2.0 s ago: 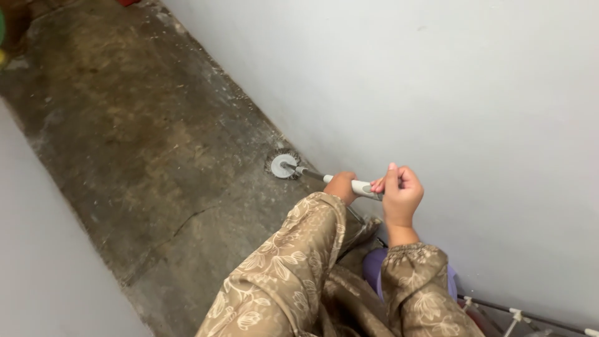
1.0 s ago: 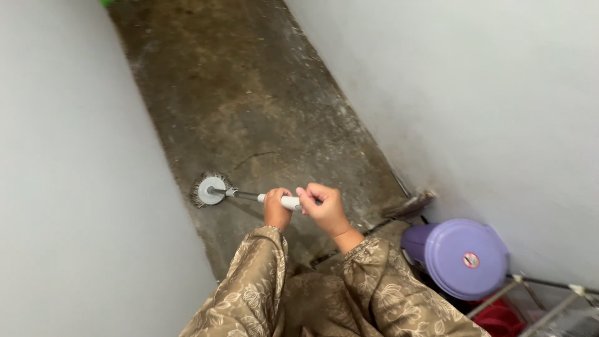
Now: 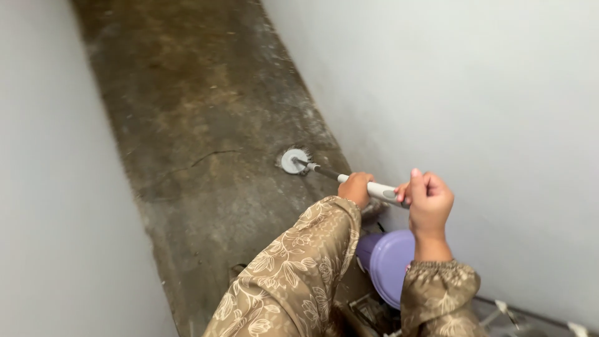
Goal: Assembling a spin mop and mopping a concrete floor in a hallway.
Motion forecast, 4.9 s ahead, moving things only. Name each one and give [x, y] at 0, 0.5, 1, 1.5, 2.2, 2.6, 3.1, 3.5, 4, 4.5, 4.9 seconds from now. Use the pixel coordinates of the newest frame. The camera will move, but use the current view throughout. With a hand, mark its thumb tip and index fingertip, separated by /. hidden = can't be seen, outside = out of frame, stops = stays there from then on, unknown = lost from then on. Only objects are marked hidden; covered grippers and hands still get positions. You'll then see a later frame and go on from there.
spin mop with grey handle: [338, 177] [187, 224] [174, 259] [106, 237] [107, 258] [173, 238] [333, 190] [305, 224] [306, 227] [392, 231] [301, 320]
left hand: [369, 192]/[372, 186] [231, 219]/[228, 214] [223, 219]/[213, 218] [164, 196]/[159, 202] [166, 207]/[161, 206] [223, 201]/[214, 197] [367, 195]/[368, 190] [343, 207]/[340, 203] [339, 218]/[336, 209] [420, 242]/[422, 234] [348, 293]/[345, 285]
right hand: [416, 171]/[417, 192] [231, 216]/[239, 229] [176, 203]/[202, 207] [106, 211]/[134, 213] [73, 146]/[82, 168] [191, 162]/[209, 185] [404, 181]/[404, 203] [393, 170]/[391, 193] [372, 186]/[365, 205] [476, 245]/[467, 267] [406, 303]/[400, 329]

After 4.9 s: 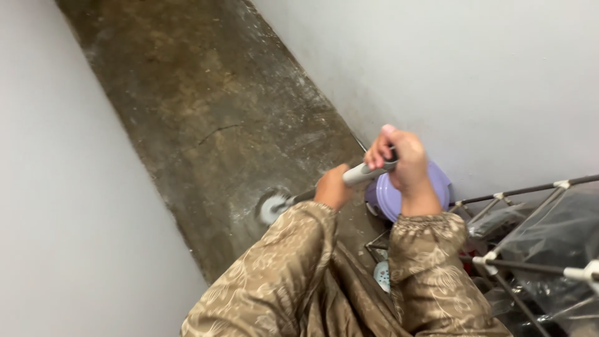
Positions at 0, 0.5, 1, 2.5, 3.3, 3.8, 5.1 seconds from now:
spin mop with grey handle: [315, 193] [237, 268] [348, 234] outside outside outside outside
left hand: [354, 181]/[351, 175] [281, 244]/[271, 236] [379, 229]/[382, 224] outside outside outside outside
right hand: [393, 127]/[392, 153] [279, 223]/[291, 244] [424, 228]/[415, 249] outside outside outside outside

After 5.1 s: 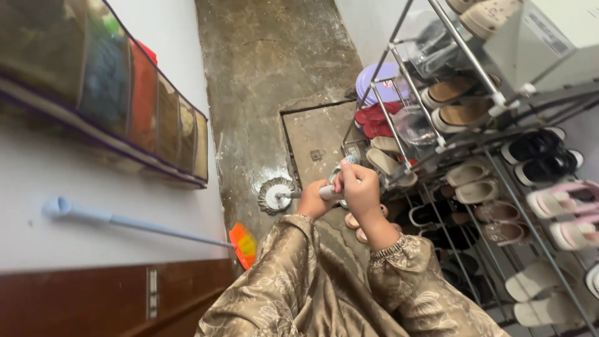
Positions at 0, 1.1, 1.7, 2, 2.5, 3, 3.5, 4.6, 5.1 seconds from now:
spin mop with grey handle: [301, 195] [271, 251] [220, 240] [210, 229] [240, 228] [290, 263] outside outside outside
orange broom with light blue handle: [168, 232] [168, 232] [168, 232] [160, 223] [226, 249] [305, 284] outside outside outside
left hand: [335, 196]/[331, 192] [296, 253]/[291, 244] [188, 219]/[162, 215] [167, 207]/[142, 205] [220, 244]/[214, 247] [317, 279]/[311, 261] outside outside outside
right hand: [344, 163]/[341, 186] [288, 271]/[285, 287] [194, 226]/[212, 230] [184, 221]/[203, 223] [218, 210]/[233, 214] [314, 238]/[326, 230] [430, 329]/[427, 322] outside outside

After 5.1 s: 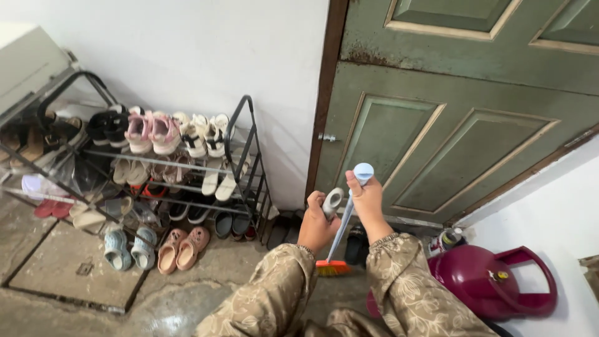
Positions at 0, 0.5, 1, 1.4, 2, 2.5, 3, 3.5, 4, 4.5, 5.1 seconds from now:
spin mop with grey handle: [327, 213] [315, 186] [316, 159] [317, 157] [321, 159] [293, 175] [213, 255] [231, 291] [218, 318] outside outside
orange broom with light blue handle: [345, 220] [329, 203] [331, 182] stops
left hand: [335, 215]/[323, 193] [325, 190]/[323, 176] [325, 163]/[323, 151] [325, 161]/[322, 149] [329, 163]/[325, 154] [303, 171]/[294, 159] [236, 246]/[229, 231] [250, 275]/[243, 270] [245, 300]/[237, 293] [134, 335]/[136, 325] outside
right hand: [348, 173]/[351, 176] [327, 162]/[331, 168] [332, 138]/[339, 140] [338, 132]/[347, 125] [330, 122]/[327, 122] [281, 140]/[290, 153] [173, 212]/[182, 225] [190, 260]/[207, 279] [238, 290]/[242, 307] outside outside

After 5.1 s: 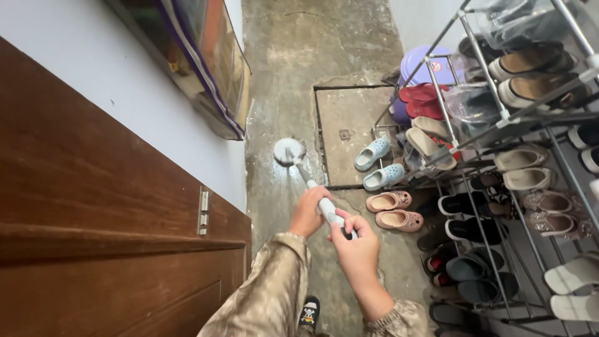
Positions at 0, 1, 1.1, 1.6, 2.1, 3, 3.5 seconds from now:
spin mop with grey handle: [311, 183] [316, 331] outside outside outside outside outside
left hand: [328, 207]/[328, 197] [349, 298]/[342, 300] [358, 336]/outside outside [353, 306]/[346, 311] outside outside
right hand: [333, 223]/[344, 233] [369, 332]/outside outside outside outside outside outside

